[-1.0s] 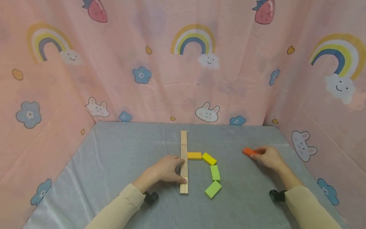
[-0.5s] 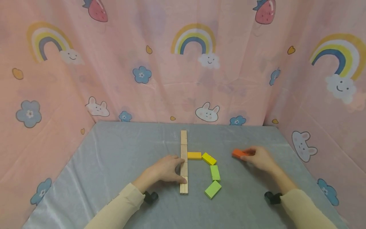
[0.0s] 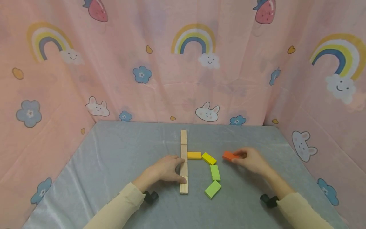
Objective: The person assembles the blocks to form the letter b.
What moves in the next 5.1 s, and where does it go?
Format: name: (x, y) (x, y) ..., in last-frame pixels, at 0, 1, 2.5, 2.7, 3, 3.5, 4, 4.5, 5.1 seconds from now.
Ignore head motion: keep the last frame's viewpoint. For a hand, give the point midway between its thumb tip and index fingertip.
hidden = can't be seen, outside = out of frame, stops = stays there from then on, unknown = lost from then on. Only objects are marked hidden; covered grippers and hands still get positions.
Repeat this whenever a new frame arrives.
red-orange block: (230, 156) (212, 166) (196, 188) (196, 188) (196, 188) (196, 188) (196, 189) stops
right hand: (236, 156) (219, 166) (203, 187) (203, 188) (203, 188) (203, 188) (204, 189) (205, 189) (203, 192)

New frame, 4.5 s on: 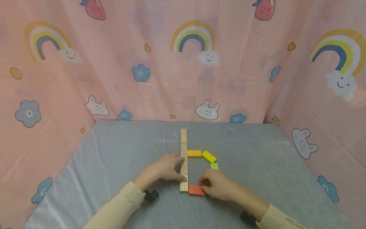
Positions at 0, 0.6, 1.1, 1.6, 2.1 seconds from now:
right hand: (205, 187) (204, 190) (203, 189) (204, 187) (216, 185)

